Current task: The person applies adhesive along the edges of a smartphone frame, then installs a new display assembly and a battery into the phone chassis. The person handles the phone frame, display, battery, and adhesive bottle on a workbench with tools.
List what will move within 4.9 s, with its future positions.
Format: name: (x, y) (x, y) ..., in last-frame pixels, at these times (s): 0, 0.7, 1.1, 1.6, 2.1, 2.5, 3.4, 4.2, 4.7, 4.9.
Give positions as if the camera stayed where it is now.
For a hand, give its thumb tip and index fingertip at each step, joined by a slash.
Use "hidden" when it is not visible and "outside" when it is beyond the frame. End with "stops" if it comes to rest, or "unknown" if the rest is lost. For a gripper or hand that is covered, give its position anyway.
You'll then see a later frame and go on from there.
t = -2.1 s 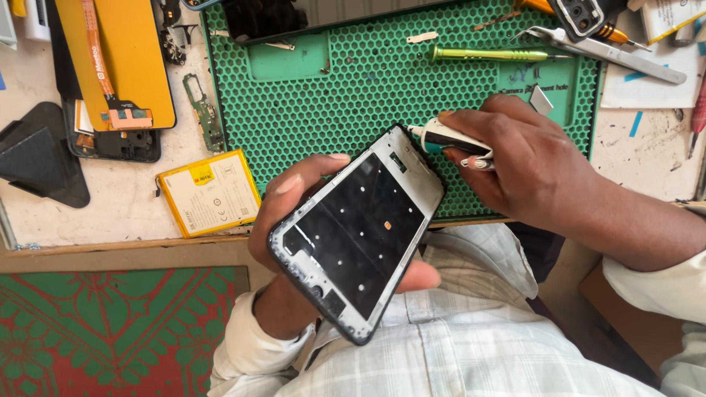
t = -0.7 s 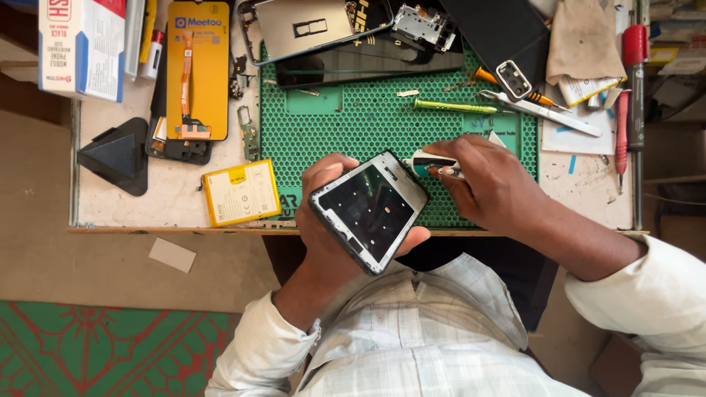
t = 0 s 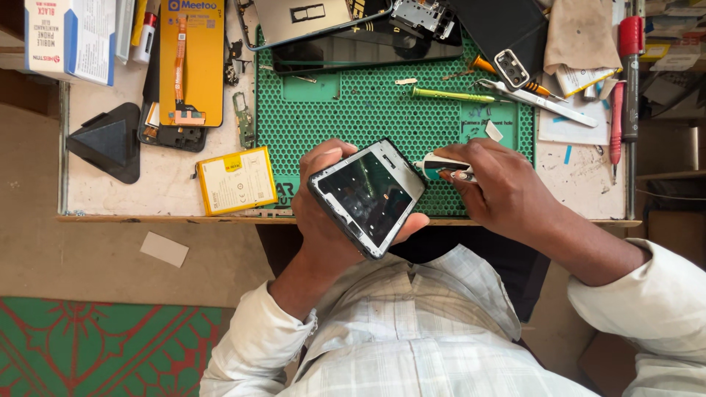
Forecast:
black and silver smartphone frame: (370, 198) (369, 198) (373, 200) (379, 185) (464, 193) (432, 225) (377, 156) (373, 153) stops
white adhesive tube: (447, 167) (460, 183) (464, 186) (507, 164) (535, 141) (465, 169) (376, 93) (365, 102) stops
left hand: (425, 221)/(339, 151) (425, 221)/(341, 151) (430, 226)/(341, 153) (439, 214)/(348, 163) (415, 211)/(368, 145) (385, 234)/(388, 138) (359, 178)/(321, 105) (359, 174)/(317, 104) stops
right hand: (454, 179)/(443, 151) (472, 192)/(458, 164) (477, 198)/(464, 168) (500, 178)/(494, 145) (559, 152)/(519, 136) (489, 165)/(451, 161) (373, 104)/(371, 76) (369, 120)/(358, 81) (385, 121)/(358, 88) (391, 121)/(361, 88)

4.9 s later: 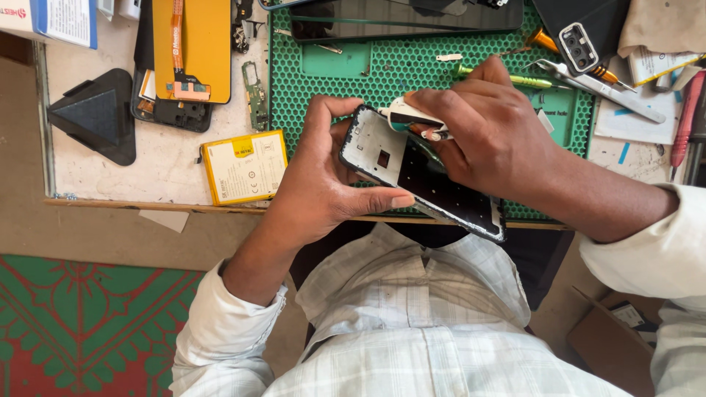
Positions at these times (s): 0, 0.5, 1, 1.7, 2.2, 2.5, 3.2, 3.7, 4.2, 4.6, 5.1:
black and silver smartphone frame: (419, 173) (419, 169) (415, 167) (402, 163) (394, 161) (390, 161) (381, 160) (372, 158) (366, 157) (362, 158) (366, 165)
white adhesive tube: (415, 118) (425, 121) (435, 127) (441, 137) (443, 142) (443, 147) (450, 157) (455, 163) (458, 172) (459, 178) (459, 185)
left hand: (405, 198)/(359, 110) (406, 196)/(360, 108) (402, 195)/(355, 106) (391, 189)/(350, 106) (383, 188)/(343, 107) (378, 187)/(340, 108) (367, 185)/(330, 109) (360, 185)/(323, 107) (359, 189)/(315, 113) (355, 191)/(311, 114) (370, 210)/(314, 119)
right hand: (439, 134)/(413, 99) (457, 132)/(422, 101) (470, 136)/(434, 106) (479, 150)/(440, 115) (482, 153)/(441, 121) (477, 156)/(442, 127) (486, 168)/(448, 139) (489, 174)/(452, 145) (488, 183)/(455, 153) (484, 188)/(456, 160) (473, 192)/(458, 168)

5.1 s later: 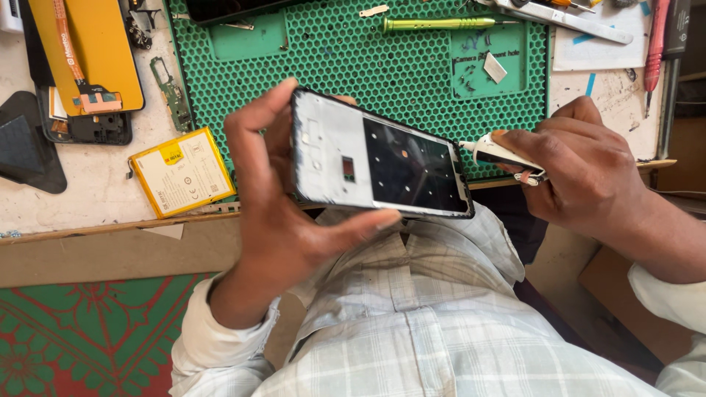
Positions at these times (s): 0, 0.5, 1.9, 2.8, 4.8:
black and silver smartphone frame: (381, 156) (399, 182) (380, 186) (376, 195) hidden
white adhesive tube: (504, 156) (500, 165) (517, 148) (403, 158) (469, 132)
left hand: (395, 219)/(290, 97) (434, 242)/(323, 128) (394, 241)/(303, 144) (397, 242)/(308, 144) unknown
right hand: (523, 161)/(504, 133) (521, 179)/(502, 145) (497, 165)/(516, 109) (385, 165)/(396, 123) (451, 175)/(462, 108)

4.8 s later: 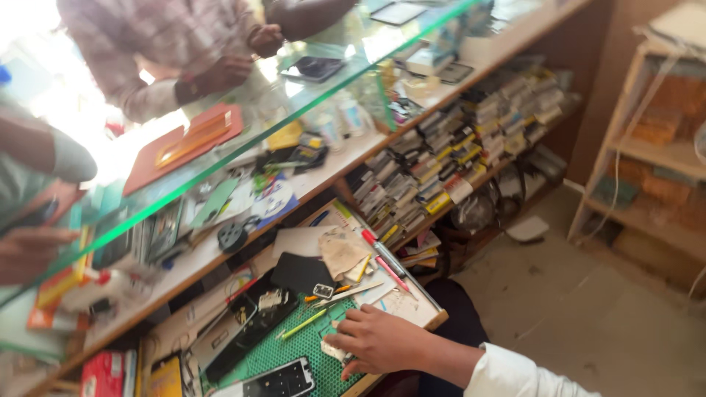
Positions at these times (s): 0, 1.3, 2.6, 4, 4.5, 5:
black and silver smartphone frame: hidden (274, 383) (259, 369) (266, 376) stops
white adhesive tube: (335, 350) (342, 326) (379, 274) hidden hidden hidden
yellow-backed Meetoo display assembly: (165, 379) (165, 379) (165, 379) (149, 382) (146, 382) outside
right hand: (340, 385)/(323, 339) (339, 348)/(315, 316) (374, 302)/(349, 262) (77, 377)/(74, 366) (67, 377)/(85, 362) outside

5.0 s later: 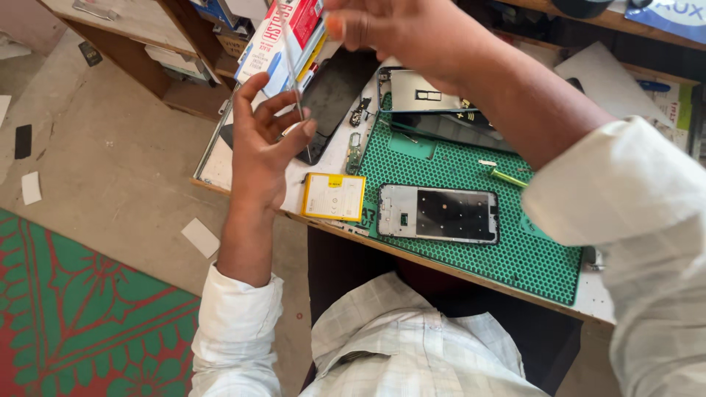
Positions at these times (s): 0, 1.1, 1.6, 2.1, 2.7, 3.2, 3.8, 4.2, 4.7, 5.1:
black and silver smartphone frame: (438, 214) (438, 214) (451, 222) (457, 160) (419, 174) (402, 213) (451, 195) (453, 195) (458, 191) (459, 195)
yellow-backed Meetoo display assembly: (296, 77) outside outside outside outside (678, 241) (545, 202) (551, 212) (480, 184) (456, 193)
left hand: (319, 121)/(267, 63) (413, 258)/(422, 156) (448, 263)/(492, 185) (473, 192)/(464, 112) (409, 143)/(390, 119) (385, 255)/(375, 156) (431, 235)/(408, 149) (437, 241)/(413, 145) (465, 238)/(443, 141) (458, 229)/(441, 134)
right hand: (282, 32)/(283, 3) (691, 294)/(695, 237) outside outside outside (660, 313)/(679, 211) (558, 287)/(602, 171) (557, 288)/(603, 176) (499, 256)/(529, 155) (472, 254)/(479, 172)

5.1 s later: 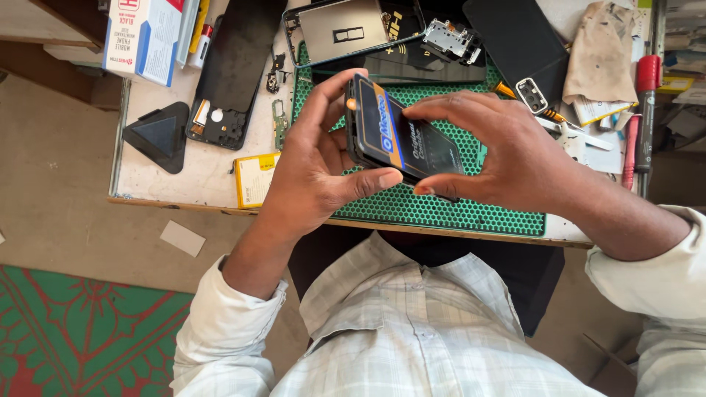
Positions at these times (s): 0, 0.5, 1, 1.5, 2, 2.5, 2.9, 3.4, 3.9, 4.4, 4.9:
black and silver smartphone frame: (395, 140) (394, 139) (391, 138) (394, 143) (430, 193) (448, 211) (458, 213) (462, 212) (461, 217) (450, 226) (454, 228)
yellow-backed Meetoo display assembly: (406, 135) (403, 134) (397, 134) (397, 139) (430, 204) (448, 220) (458, 221) (462, 221) (464, 228) (450, 236) (454, 240)
left hand: (394, 181)/(359, 75) (397, 177)/(365, 79) (394, 173)/(361, 78) (389, 184)/(356, 81) (386, 199)/(382, 169) (383, 225)/(385, 208) (405, 232)/(408, 211) (409, 250)/(420, 211) (410, 259)/(422, 232) (422, 247)/(405, 219) (426, 240)/(417, 223)
right hand: (421, 201)/(410, 109) (418, 197)/(406, 114) (415, 195)/(393, 121) (406, 198)/(390, 134) (410, 215)/(430, 181) (495, 194)/(511, 167) (517, 180)/(518, 166) (518, 178)/(519, 169) (517, 188)/(515, 176) (514, 204)/(518, 191) (460, 249)/(487, 210)

